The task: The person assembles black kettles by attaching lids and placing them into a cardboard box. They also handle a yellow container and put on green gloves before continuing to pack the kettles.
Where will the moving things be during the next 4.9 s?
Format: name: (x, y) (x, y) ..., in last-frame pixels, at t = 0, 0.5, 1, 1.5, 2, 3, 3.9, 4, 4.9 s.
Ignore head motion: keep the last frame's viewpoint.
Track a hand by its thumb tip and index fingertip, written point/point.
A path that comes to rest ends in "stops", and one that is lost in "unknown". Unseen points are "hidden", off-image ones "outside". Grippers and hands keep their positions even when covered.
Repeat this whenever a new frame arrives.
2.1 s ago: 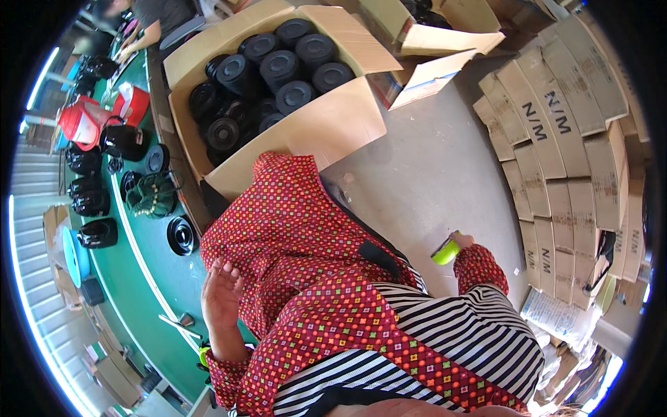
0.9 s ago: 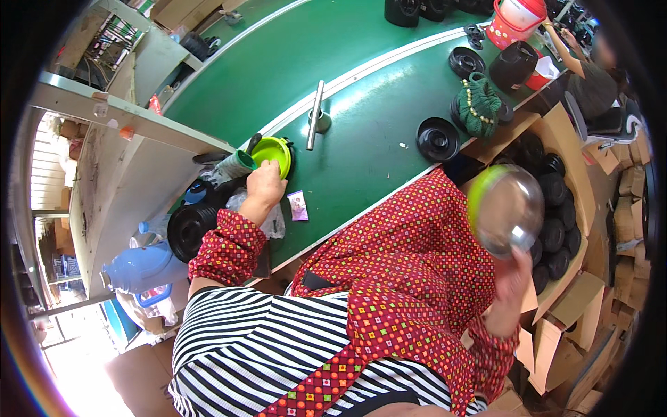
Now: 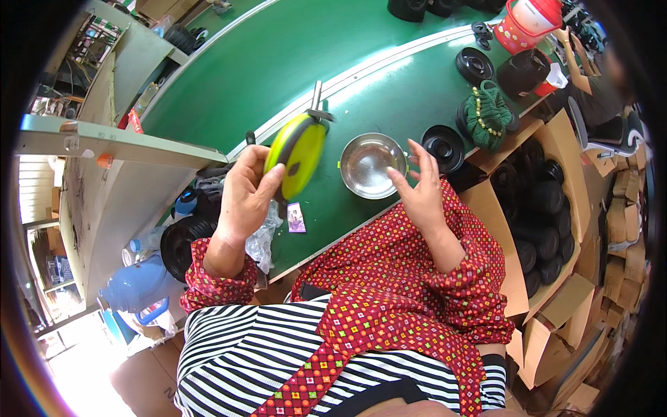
lime green lid with gray rim: (295, 156) (382, 210) (378, 161) (377, 165) (380, 166) (401, 172) (381, 166) (381, 165) (445, 197)
left hand: (280, 165)/(279, 159) (351, 203)/(356, 196) (340, 162)/(341, 157) (341, 165)/(343, 159) (338, 165)/(341, 158) (363, 201)/(400, 145) (358, 172)/(338, 150) (359, 172)/(340, 150) (400, 209)/(397, 183)
right hand: (388, 173)/(412, 141) (417, 189)/(402, 189) (416, 160)/(413, 160) (413, 169)/(412, 175) (413, 173)/(410, 177) (403, 176)/(399, 176) (397, 178)/(410, 174) (396, 178)/(409, 175) (435, 208)/(439, 188)

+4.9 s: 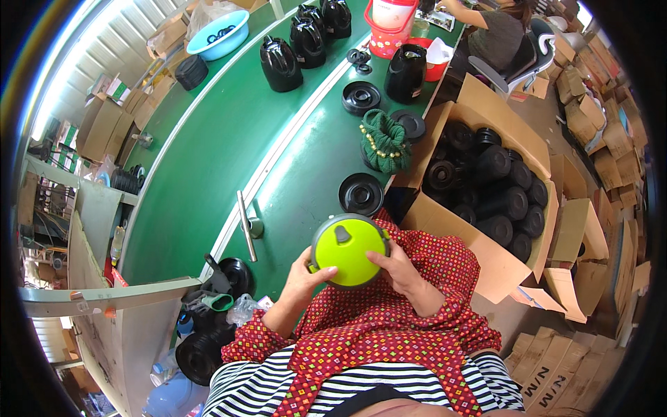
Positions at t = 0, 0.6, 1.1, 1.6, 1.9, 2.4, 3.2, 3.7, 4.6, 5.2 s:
lime green steel-lined lunch bowl: hidden (413, 257) (408, 261) (406, 244) (421, 236) (456, 216) (431, 106) hidden outside (456, 174)
lime green lid with gray rim: (350, 251) (432, 250) (431, 258) (428, 252) (417, 237) (480, 206) (503, 87) hidden hidden (492, 111)
dark green knitted pouch with beads: (385, 142) (385, 142) (385, 142) (390, 151) (395, 139) (397, 194) hidden hidden (118, 391) (269, 300)
left hand: (337, 269)/(331, 246) (388, 264)/(377, 231) (329, 200)/(307, 177) (384, 166)/(374, 116) (386, 161)/(387, 138) (376, 207)/(357, 194) unknown
right hand: (365, 253)/(367, 231) (450, 257)/(436, 245) (448, 266)/(435, 249) (444, 256)/(432, 241) (432, 240)/(424, 232) (500, 195)/(474, 188) (545, 60)/(473, 64) unknown

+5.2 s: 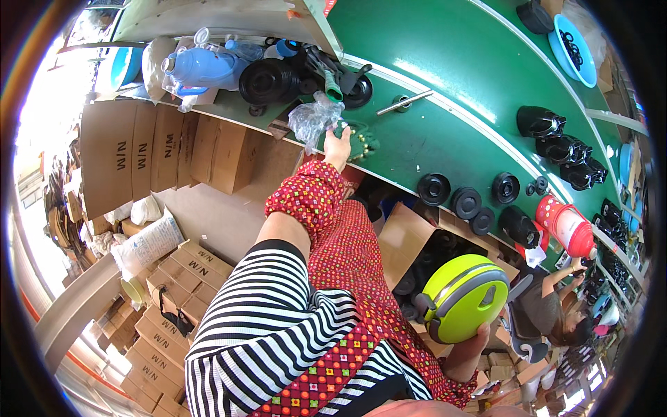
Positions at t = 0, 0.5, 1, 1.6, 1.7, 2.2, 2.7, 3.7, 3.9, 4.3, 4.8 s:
lime green steel-lined lunch bowl: (448, 284) (431, 272) (412, 245) (402, 240) (414, 253) (444, 318) (440, 289) (435, 254) (453, 257) (495, 314) (485, 338)
lime green lid with gray rim: (471, 306) (452, 295) (425, 281) (412, 286) (426, 300) (450, 360) (447, 253) (451, 254) (471, 253) (513, 310) (502, 331)
clear plastic bag: (314, 119) (314, 115) (280, 124) (435, 294) (442, 326) outside (490, 256) (476, 294) (491, 295) (533, 378) (505, 415)
left hand: (348, 128)/(336, 128) (325, 141)/(318, 132) (284, 143)/(280, 136) (321, 245)/(364, 232) (329, 250)/(379, 244) (434, 305)/(506, 289) (393, 225)/(419, 211) (458, 196)/(453, 211) (437, 194)/(432, 211) (488, 301)/(493, 305) (470, 373)/(492, 384)
right hand: (485, 325)/(474, 296) (466, 311)/(455, 281) (439, 305)/(445, 250) (434, 314)/(464, 197) (448, 333)/(480, 208) (471, 381)/(489, 283) (457, 266)/(476, 246) (464, 286)/(475, 278) (479, 302)/(484, 297) (517, 337)/(509, 332) (464, 333)/(482, 318)

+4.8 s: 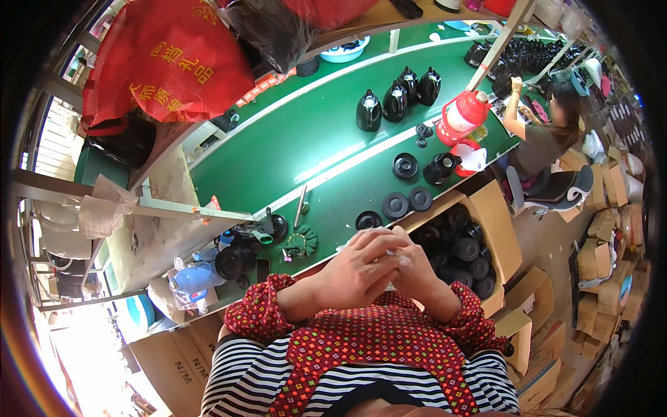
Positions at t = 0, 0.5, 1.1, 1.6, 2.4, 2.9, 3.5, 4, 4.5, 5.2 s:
lime green steel-lined lunch bowl: (374, 248) (388, 263) (390, 255) (391, 248) (374, 240) hidden hidden (385, 255) (385, 251) (384, 245)
lime green lid with gray rim: (380, 233) (390, 248) (388, 261) (391, 235) (376, 228) (399, 225) (392, 235) (387, 241) (402, 233) (393, 231)
clear plastic bag: (396, 255) (392, 257) (403, 271) (399, 245) (379, 236) (406, 233) (410, 247) (393, 246) (404, 247) (389, 243)
left hand: (387, 271)/(403, 258) (377, 254)/(384, 244) (398, 270)/(412, 244) (392, 256)/(399, 246) (321, 182)/(332, 195) (393, 245)/(399, 241) (423, 240)/(432, 220) (400, 240)/(384, 246) (392, 242)/(398, 240) (373, 236)/(377, 237)
right hand: (375, 261)/(367, 244) (386, 259)/(383, 251) (402, 271)/(402, 272) (409, 247)/(418, 240) (415, 266)/(431, 263) (407, 253)/(396, 245) (403, 244)/(400, 238) (413, 232)/(401, 243) (395, 260)/(392, 257) (394, 256)/(403, 251)

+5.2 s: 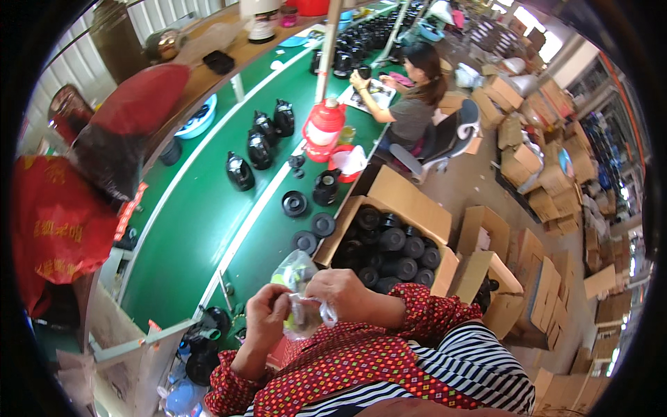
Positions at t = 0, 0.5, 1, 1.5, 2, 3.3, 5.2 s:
lime green steel-lined lunch bowl: (296, 299) (285, 289) (212, 304) (89, 184) hidden hidden hidden
lime green lid with gray rim: (296, 284) (282, 279) (221, 302) (79, 131) hidden hidden hidden
dark green knitted pouch with beads: (243, 320) (243, 320) (243, 320) (243, 320) (243, 320) (243, 320) (260, 314)
clear plastic bag: (299, 295) (288, 284) (222, 298) (97, 166) hidden hidden hidden
left hand: (284, 295)/(288, 294) (282, 294)/(284, 288) (267, 325)/(257, 313) unknown
right hand: (308, 306)/(313, 297) (310, 298)/(303, 256) (272, 318)/(251, 247) (108, 130)/(90, 121) unknown

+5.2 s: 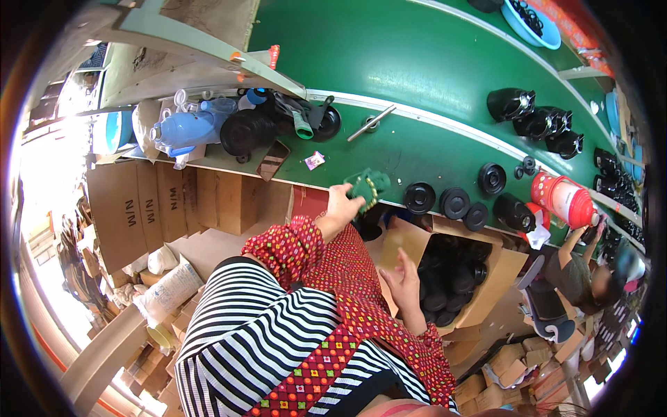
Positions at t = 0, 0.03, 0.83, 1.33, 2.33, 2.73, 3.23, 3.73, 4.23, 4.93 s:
dark green knitted pouch with beads: (367, 190) (370, 193) (375, 327) hidden hidden hidden hidden hidden hidden hidden
left hand: (359, 196)/(350, 184) (363, 202)/(356, 190) (366, 302)/(426, 221) unknown
right hand: (380, 274)/(398, 253) (381, 272)/(404, 247) (391, 319)/(430, 213) unknown

